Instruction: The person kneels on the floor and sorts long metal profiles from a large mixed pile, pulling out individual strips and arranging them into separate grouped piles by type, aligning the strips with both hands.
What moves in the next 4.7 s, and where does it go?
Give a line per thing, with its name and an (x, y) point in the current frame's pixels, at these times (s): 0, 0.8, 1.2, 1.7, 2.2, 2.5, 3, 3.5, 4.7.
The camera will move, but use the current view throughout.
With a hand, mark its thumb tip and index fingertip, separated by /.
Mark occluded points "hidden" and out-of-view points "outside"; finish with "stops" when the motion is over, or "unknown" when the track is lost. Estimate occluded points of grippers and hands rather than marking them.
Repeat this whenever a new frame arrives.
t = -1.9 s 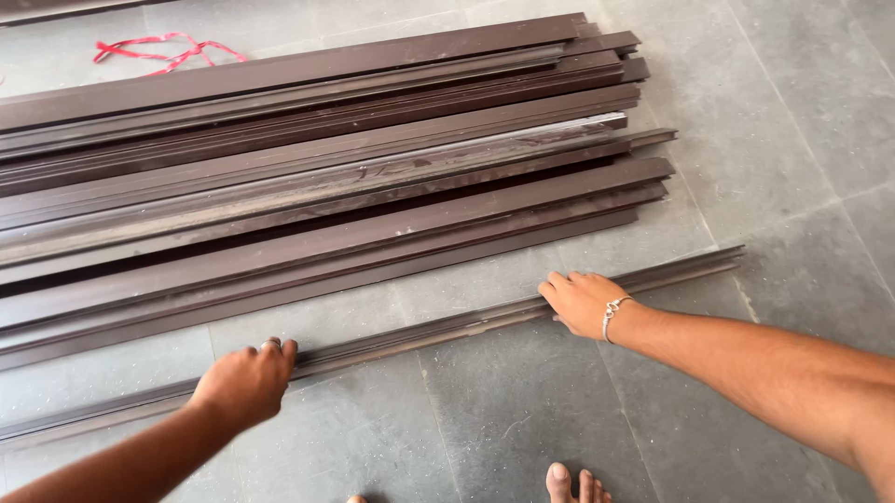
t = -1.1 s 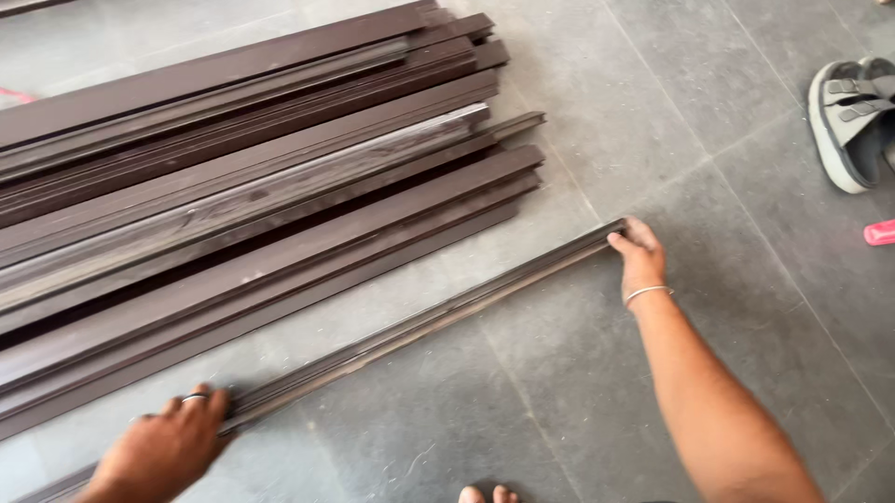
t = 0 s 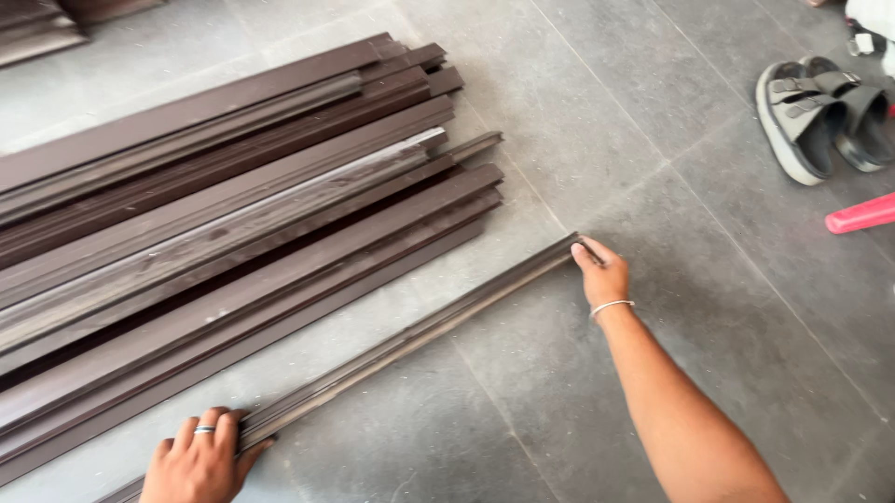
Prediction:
grooved brown metal strip: (378, 356) (276, 430) stops
brown metal profile with silver edge: (266, 335) (244, 354) (245, 364) (189, 432) stops
dark brown metal channel: (266, 313) (266, 313) (266, 313) (278, 341) (246, 372) (242, 380) (231, 381) (231, 391) (275, 368)
left hand: (268, 441)/(234, 411) (192, 413)/(196, 371) (187, 408)/(191, 393) (197, 408)/(212, 398) (151, 435)/(136, 391) (144, 446)/(137, 399) (123, 456)/(100, 404) (115, 457)/(116, 431) (139, 463)/(109, 450)
right hand: (576, 244)/(579, 235) (445, 267)/(440, 256) (448, 270)/(450, 269) (474, 270)/(472, 275) (442, 280)/(431, 264) (421, 297)/(396, 269) (424, 293)/(399, 266) (421, 298)/(412, 279) (529, 218)/(533, 225)

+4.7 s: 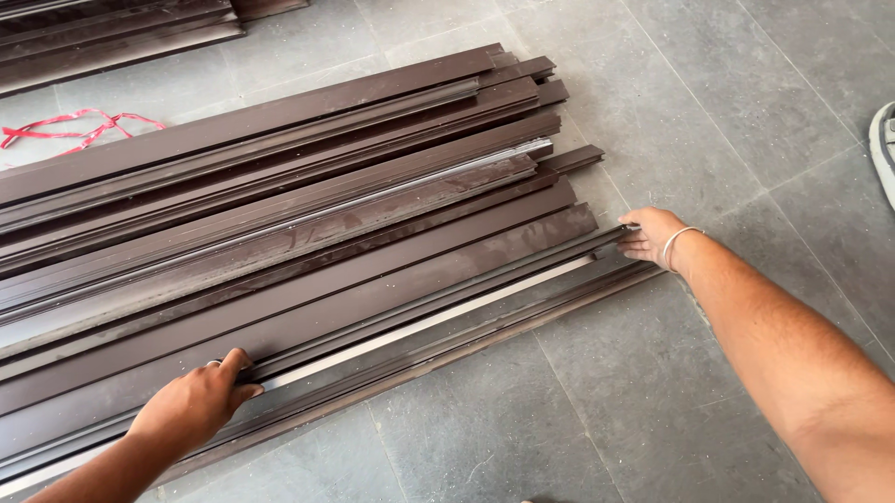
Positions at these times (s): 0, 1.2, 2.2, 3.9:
dark brown metal channel: (364, 326) (314, 351) stops
brown metal profile with double silver edge: (343, 307) (320, 316) (295, 313) (302, 311)
left hand: (258, 387)/(234, 372) (243, 367)/(232, 328) (216, 365)/(219, 343) (205, 368)/(222, 331)
right hand: (617, 215)/(617, 223) (494, 274)/(494, 253) (504, 249)/(504, 248) (505, 252)/(473, 246)

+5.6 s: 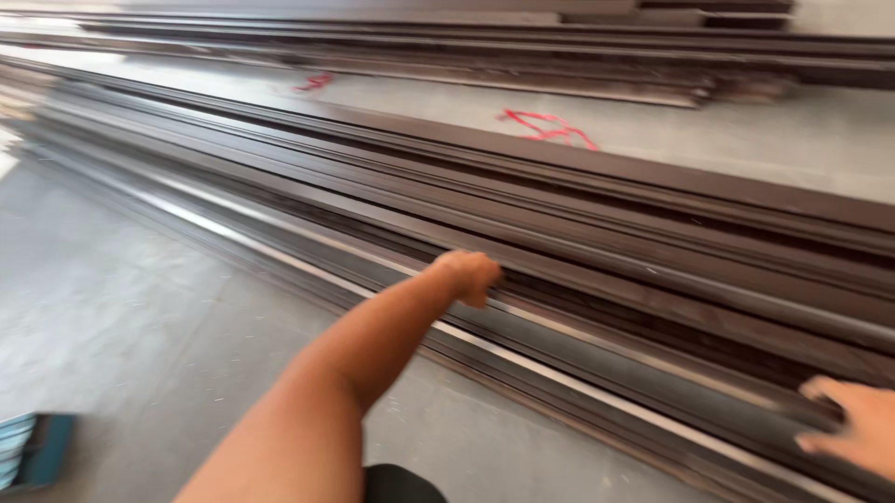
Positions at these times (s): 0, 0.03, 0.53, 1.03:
brown metal profile with double silver edge: (517, 303) (519, 314) (535, 344) (531, 330)
left hand: (478, 302)/(491, 289) (479, 307)/(489, 291) (468, 322)/(483, 313) (465, 330)/(479, 305)

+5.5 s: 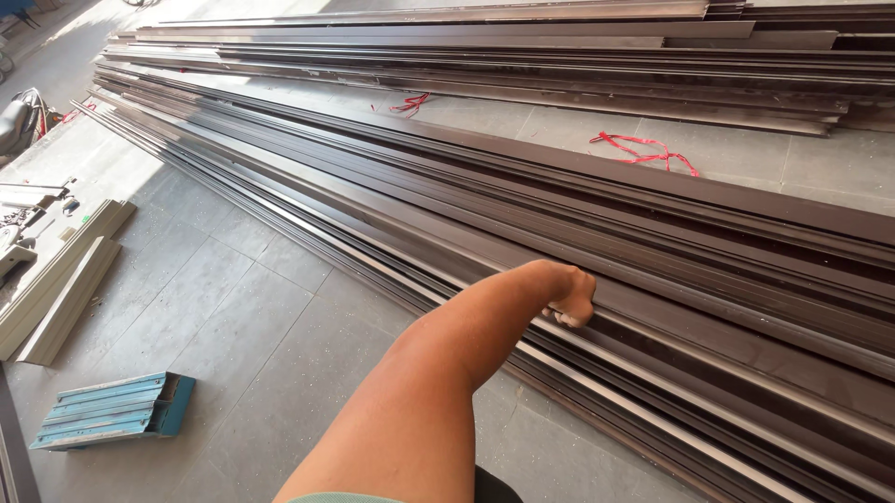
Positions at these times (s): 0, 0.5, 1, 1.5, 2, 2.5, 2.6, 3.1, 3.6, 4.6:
dark brown metal channel: hidden hidden hidden (688, 432) (688, 432) (688, 432) (688, 432) (688, 432) (688, 432) (783, 476)
brown metal profile with double silver edge: (601, 330) (598, 325) (602, 346) (655, 398) (657, 405) (653, 418) (657, 411) (633, 416) (548, 345) (857, 452)
left hand: (560, 316)/(561, 320) (558, 314)/(558, 319) (561, 331)/(566, 320) (552, 345)/(557, 327) (566, 359)/(570, 332) (566, 370)/(568, 341) (564, 362)/(557, 332) (519, 423)/(580, 363) (518, 407)/(577, 339) (610, 398)/(616, 354)

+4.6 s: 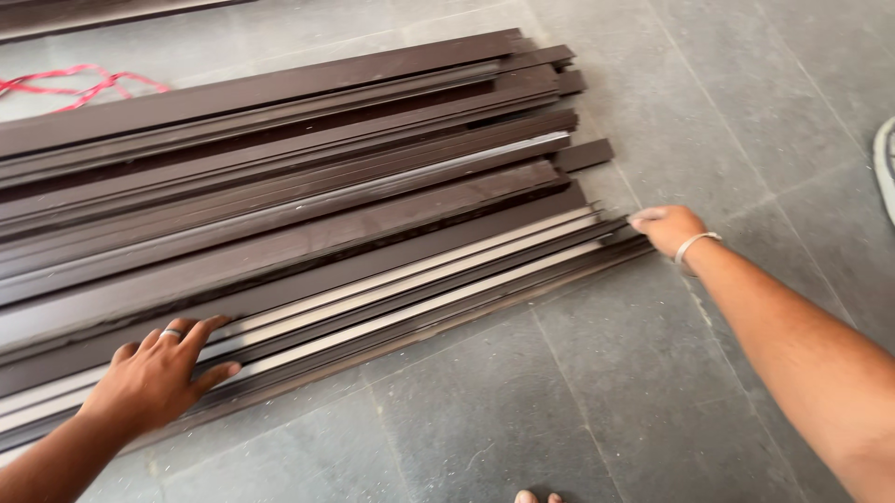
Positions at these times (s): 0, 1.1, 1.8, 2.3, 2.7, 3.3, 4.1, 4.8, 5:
dark brown metal channel: (371, 312) (391, 297) (371, 292) (337, 200) (365, 198) hidden hidden hidden hidden
flat brown metal profile with silver edge: (350, 271) (350, 271) (350, 271) (350, 271) (350, 271) (392, 242) (407, 246) (383, 277) (370, 285)
left hand: (235, 367)/(217, 318) (195, 383)/(175, 347) (120, 403)/(123, 381) (52, 296)/(35, 272) (95, 268)/(118, 238) (199, 311)/(185, 311) (206, 334)/(193, 289) (191, 446)/(192, 321) (192, 445)/(196, 320)
right hand: (633, 218)/(630, 215) (665, 208)/(662, 189) (658, 202)/(677, 168) (596, 161)/(620, 131) (602, 153)/(618, 117) (576, 200)/(579, 180) (590, 209)/(596, 193) (570, 305)/(532, 213) (566, 295)/(535, 219)

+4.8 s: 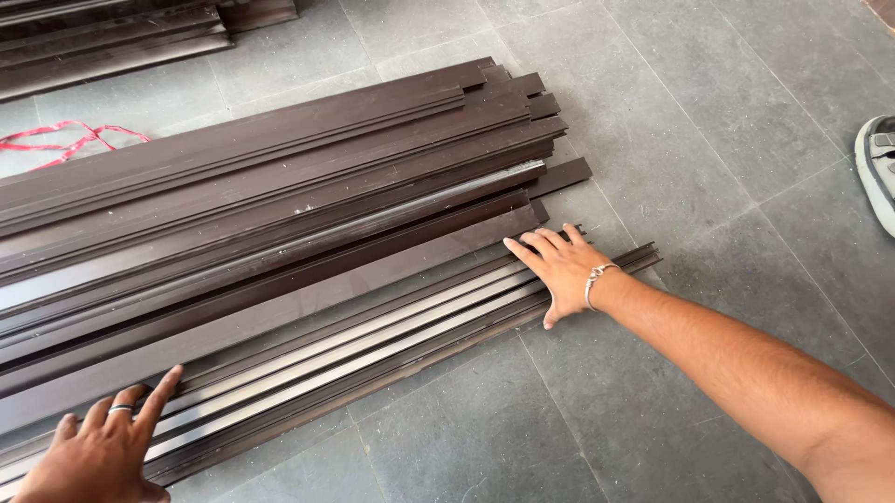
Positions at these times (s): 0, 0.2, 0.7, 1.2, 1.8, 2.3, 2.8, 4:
brown metal profile with double silver edge: (350, 338) (350, 338) (350, 338) (350, 338) (350, 338) (350, 338) (350, 338) (371, 346)
flat brown metal profile with silver edge: (350, 321) (340, 328) (344, 321) (342, 309) (332, 309) (337, 322) (330, 335) (358, 330)
left hand: (170, 501)/(170, 371) (171, 501)/(174, 370) (150, 403)/(140, 388) (146, 379)/(136, 379) (163, 392)/(147, 352) (158, 400)/(151, 374) (210, 487)/(194, 371) (208, 499)/(192, 376)
right hand: (551, 332)/(507, 240) (548, 320)/(512, 244) (578, 229)/(574, 225) (571, 228)/(565, 218) (556, 201)/(563, 201) (563, 217)/(573, 218) (514, 352)/(474, 264) (624, 279)/(614, 266)

